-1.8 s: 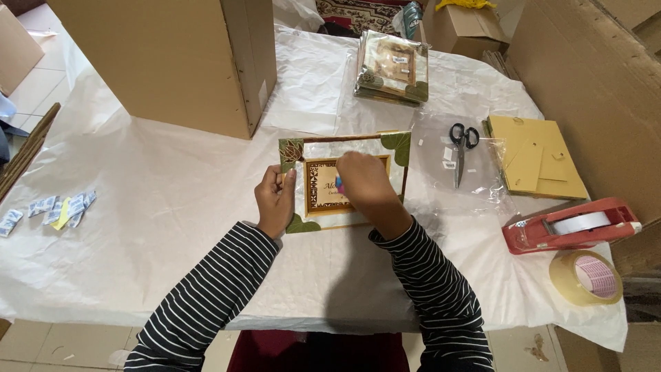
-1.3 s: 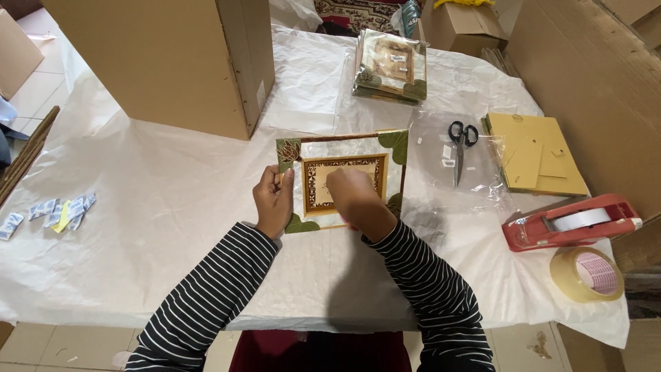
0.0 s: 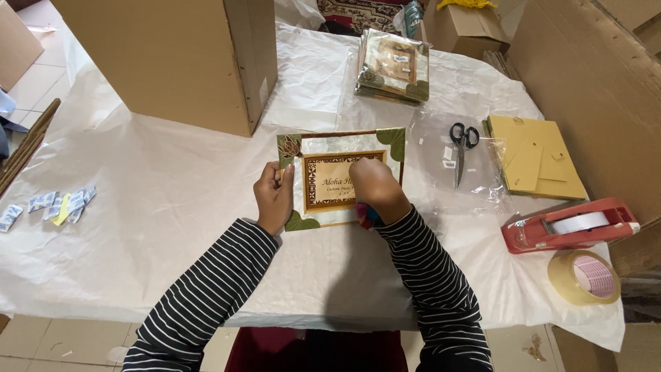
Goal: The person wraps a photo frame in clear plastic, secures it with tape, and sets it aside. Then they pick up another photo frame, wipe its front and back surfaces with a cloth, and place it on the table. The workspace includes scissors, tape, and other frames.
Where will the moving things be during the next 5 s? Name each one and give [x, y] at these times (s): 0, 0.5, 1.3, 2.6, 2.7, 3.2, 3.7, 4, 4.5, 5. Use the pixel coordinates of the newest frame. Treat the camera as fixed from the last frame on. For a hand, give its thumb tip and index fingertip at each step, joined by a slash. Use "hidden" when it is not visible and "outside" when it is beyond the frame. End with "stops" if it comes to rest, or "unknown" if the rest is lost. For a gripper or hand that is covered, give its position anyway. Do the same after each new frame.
pink and blue cloth: [367, 214] [314, 223] [297, 175] [301, 233] [300, 232] [317, 199] [325, 218] [333, 215] [344, 211] [344, 220]
left hand: [288, 166]/[290, 172] [288, 167]/[291, 171] [271, 167]/[294, 173] [282, 162]/[289, 169] [283, 163]/[290, 169] [284, 162]/[290, 169] [312, 167]/[296, 158] stops
right hand: [359, 200]/[360, 198] [315, 209]/[318, 211] [293, 195]/[282, 181] [306, 226]/[306, 221] [305, 226]/[303, 225] [315, 226]/[311, 216] [326, 225]/[330, 223] [339, 218]/[345, 221] [355, 209]/[355, 211] [349, 222]/[350, 217]

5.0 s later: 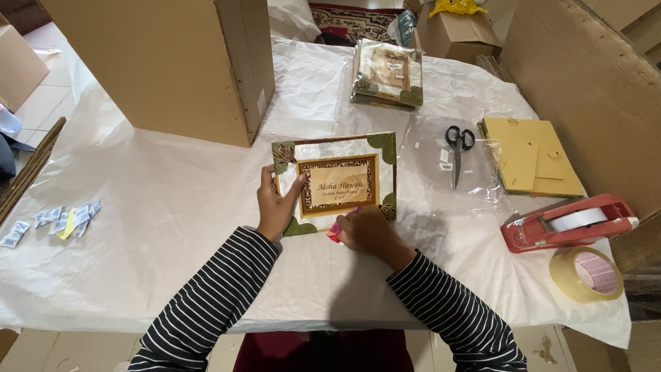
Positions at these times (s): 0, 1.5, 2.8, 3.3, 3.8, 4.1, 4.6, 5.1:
green-cornered photo frame: [336, 183] [336, 182] [336, 181] [334, 182] [335, 182] [342, 184] [350, 186] [343, 182]
pink and blue cloth: [340, 227] [358, 216] [392, 186] [367, 191] [372, 181] [384, 172] [393, 170] [380, 190]
left hand: [304, 176]/[287, 167] [301, 176]/[287, 169] [296, 172]/[284, 168] [296, 173]/[284, 168] [300, 175]/[286, 168] [308, 185]/[288, 174] [319, 196]/[299, 178] [311, 182]/[296, 173]
right hand: [344, 229]/[345, 224] [365, 213]/[368, 216] [395, 191]/[401, 189] [370, 199]/[370, 197] [379, 187]/[374, 185] [390, 179]/[384, 177] [400, 178]/[395, 176] [380, 193]/[382, 191]

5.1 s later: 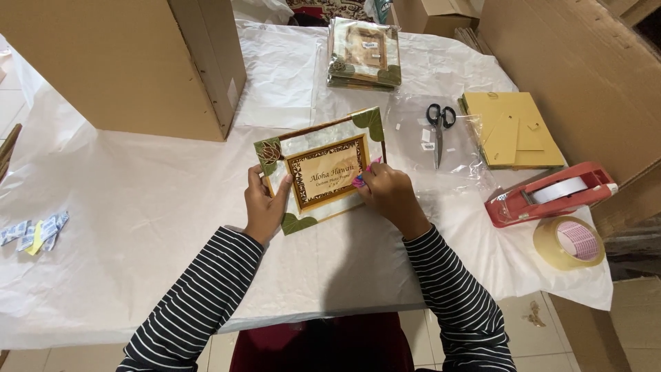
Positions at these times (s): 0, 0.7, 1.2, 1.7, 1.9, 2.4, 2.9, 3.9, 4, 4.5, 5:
pink and blue cloth: [364, 177] [341, 189] [312, 203] [324, 195] [343, 186] [366, 166] [373, 151] [367, 172] [367, 165] [358, 158] [316, 173]
left hand: [291, 175]/[275, 166] [294, 178]/[277, 169] [294, 182]/[278, 171] [296, 182]/[278, 170] [295, 182]/[279, 170] [295, 181]/[278, 170] [296, 181]/[278, 169] [295, 179]/[278, 168] [294, 179]/[277, 168] [295, 184]/[277, 171] [298, 190]/[279, 175]
right hand: [364, 179]/[365, 177] [345, 202]/[344, 198] [313, 224]/[306, 211] [327, 210]/[325, 204] [345, 202]/[347, 197] [368, 178]/[370, 178] [368, 167]/[371, 152] [361, 180]/[365, 179] [367, 175]/[369, 175] [343, 182]/[350, 160] [305, 213]/[304, 181]

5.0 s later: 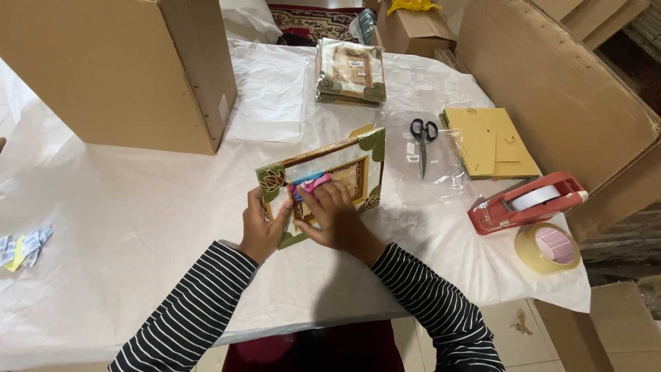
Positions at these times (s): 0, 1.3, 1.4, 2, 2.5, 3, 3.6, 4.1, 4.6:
pink and blue cloth: [308, 185] [303, 214] [306, 216] [337, 197] [351, 190] [354, 176] [356, 181] [348, 174] [303, 190]
right hand: [298, 224]/[297, 192] [300, 228]/[305, 227] [306, 223]/[311, 222] [333, 204]/[340, 209] [346, 195]/[351, 198] [352, 183]/[357, 178] [351, 186]/[357, 183] [336, 193]/[341, 173] [298, 238]/[297, 206]

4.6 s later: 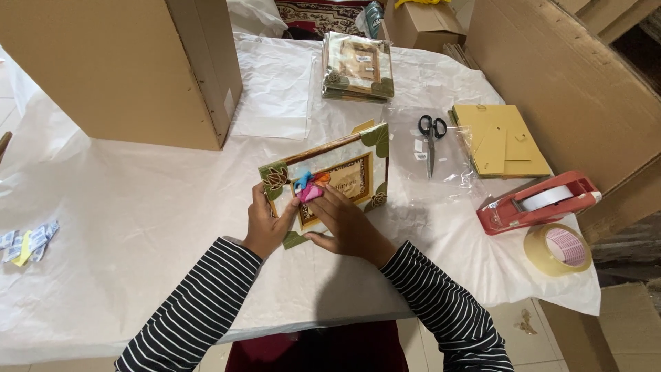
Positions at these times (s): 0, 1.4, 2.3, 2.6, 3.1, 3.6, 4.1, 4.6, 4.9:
green-cornered photo frame: [328, 186] [326, 186] [319, 185] [317, 187] [324, 189] [329, 190] [325, 192] [324, 191] [320, 196]
pink and blue cloth: [310, 187] [345, 172] [318, 196] [329, 191] [339, 202] [343, 214] [333, 216] [357, 206] [352, 211]
left hand: [296, 197]/[275, 181] [296, 198]/[278, 181] [272, 180]/[268, 177] [269, 178]/[266, 178] [268, 179]/[270, 179] [268, 183]/[269, 179] [267, 186]/[265, 178] stops
right hand: [304, 235]/[304, 203] [335, 202]/[337, 186] [327, 225]/[313, 212] [336, 212]/[326, 204] [330, 217]/[326, 214] [333, 230]/[332, 226] [328, 235]/[324, 232] [343, 222]/[351, 218] [339, 225]/[345, 226]

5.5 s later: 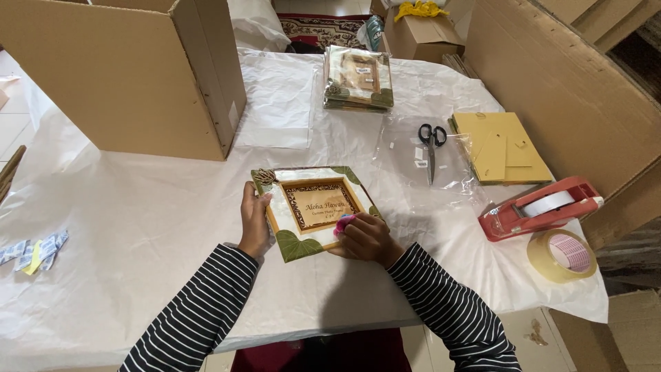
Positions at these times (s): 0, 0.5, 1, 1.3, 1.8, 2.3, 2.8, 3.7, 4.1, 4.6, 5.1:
green-cornered photo frame: [320, 208] [329, 197] [365, 187] [339, 193] [346, 201] [349, 208] [351, 203] [328, 200] [332, 195] stops
pink and blue cloth: [344, 225] [361, 202] [420, 196] [396, 195] [428, 169] [412, 170] [403, 169] [334, 166] [306, 204] [373, 152] [367, 157]
left hand: [268, 193]/[268, 186] [265, 186]/[272, 189] [274, 194]/[274, 179] [296, 210]/[298, 183] [304, 215]/[304, 196] [313, 235]/[309, 214] [310, 229]/[307, 207] [290, 213]/[297, 191] [301, 219]/[297, 187] stops
right hand: [333, 237]/[341, 237] [350, 215]/[363, 220] [411, 182]/[413, 191] [386, 184]/[387, 185] [401, 204]/[436, 178] [365, 220]/[389, 167] [382, 190]/[382, 173] [316, 205]/[318, 173] [301, 244]/[300, 222] [354, 186]/[353, 162] [348, 188]/[348, 168]

